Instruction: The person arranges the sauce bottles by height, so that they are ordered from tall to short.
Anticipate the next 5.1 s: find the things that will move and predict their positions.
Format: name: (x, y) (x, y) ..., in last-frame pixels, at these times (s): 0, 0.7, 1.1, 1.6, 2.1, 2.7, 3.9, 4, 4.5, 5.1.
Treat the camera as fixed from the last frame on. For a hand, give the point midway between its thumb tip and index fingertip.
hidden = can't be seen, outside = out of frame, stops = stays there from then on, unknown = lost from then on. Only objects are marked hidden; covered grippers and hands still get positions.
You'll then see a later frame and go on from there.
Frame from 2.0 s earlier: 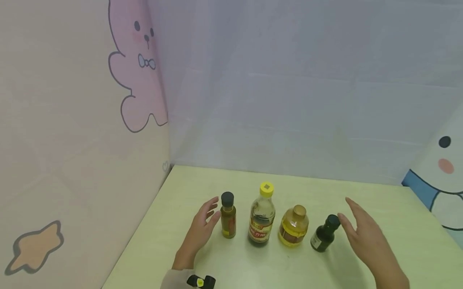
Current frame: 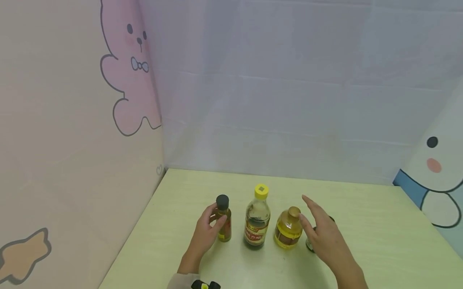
tall vinegar bottle with yellow cap: (257, 219) (257, 219) (257, 219) (257, 219) (257, 219) (257, 219) (255, 219) (255, 220) (255, 217) (252, 211)
right hand: (299, 205) (289, 205) (283, 204) (276, 204) (265, 204) (260, 206) (256, 206) (256, 206) (257, 204) (253, 198)

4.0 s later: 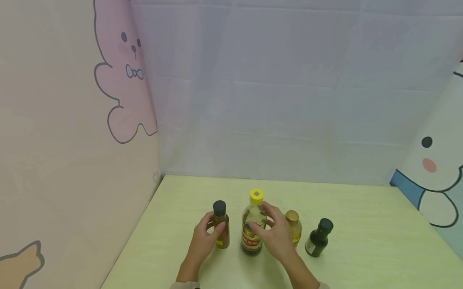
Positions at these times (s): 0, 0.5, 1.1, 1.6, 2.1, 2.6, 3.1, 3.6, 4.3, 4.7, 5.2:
tall vinegar bottle with yellow cap: (253, 225) (253, 223) (250, 216) (243, 208) (238, 202) (235, 197) (231, 195) (229, 192) (229, 189) stops
right hand: (254, 211) (254, 209) (251, 203) (243, 195) (236, 189) (233, 184) (228, 181) (227, 177) (227, 174) stops

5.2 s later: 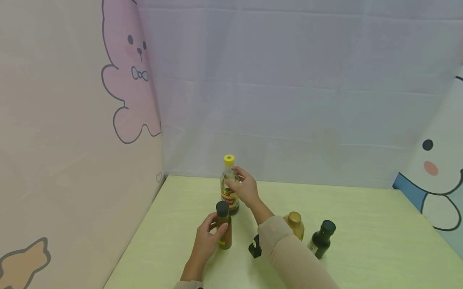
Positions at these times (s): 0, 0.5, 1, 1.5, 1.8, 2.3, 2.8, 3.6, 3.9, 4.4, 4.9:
right hand: (228, 174) (227, 173) (227, 173) (232, 171) (237, 171) (246, 171) (253, 175) (268, 183) (274, 186) (291, 194) (302, 201)

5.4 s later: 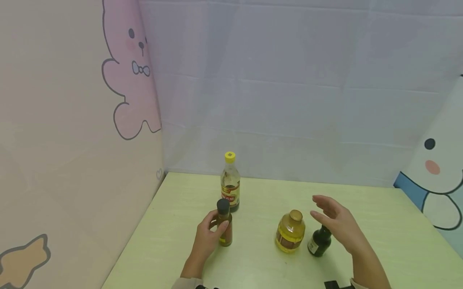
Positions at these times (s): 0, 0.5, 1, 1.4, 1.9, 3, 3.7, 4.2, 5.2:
slim oil bottle with black cap: (225, 224) (225, 224) (224, 224) (225, 223) (225, 224) (225, 223) (227, 221) (232, 219) (246, 207)
left hand: (225, 216) (225, 215) (225, 215) (225, 215) (225, 215) (224, 214) (227, 211) (230, 209) (245, 198)
right hand: (312, 203) (319, 210) (324, 220) (326, 225) stops

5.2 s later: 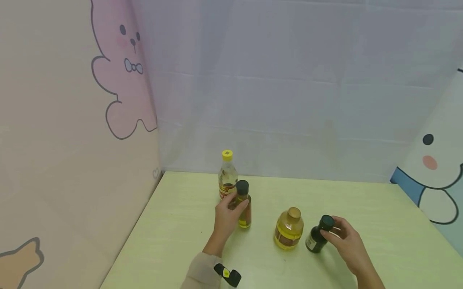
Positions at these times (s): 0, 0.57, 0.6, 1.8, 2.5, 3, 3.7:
slim oil bottle with black cap: (244, 206) (250, 202) (250, 201) (255, 191) stops
left hand: (242, 197) (250, 190) (250, 190) (257, 181) stops

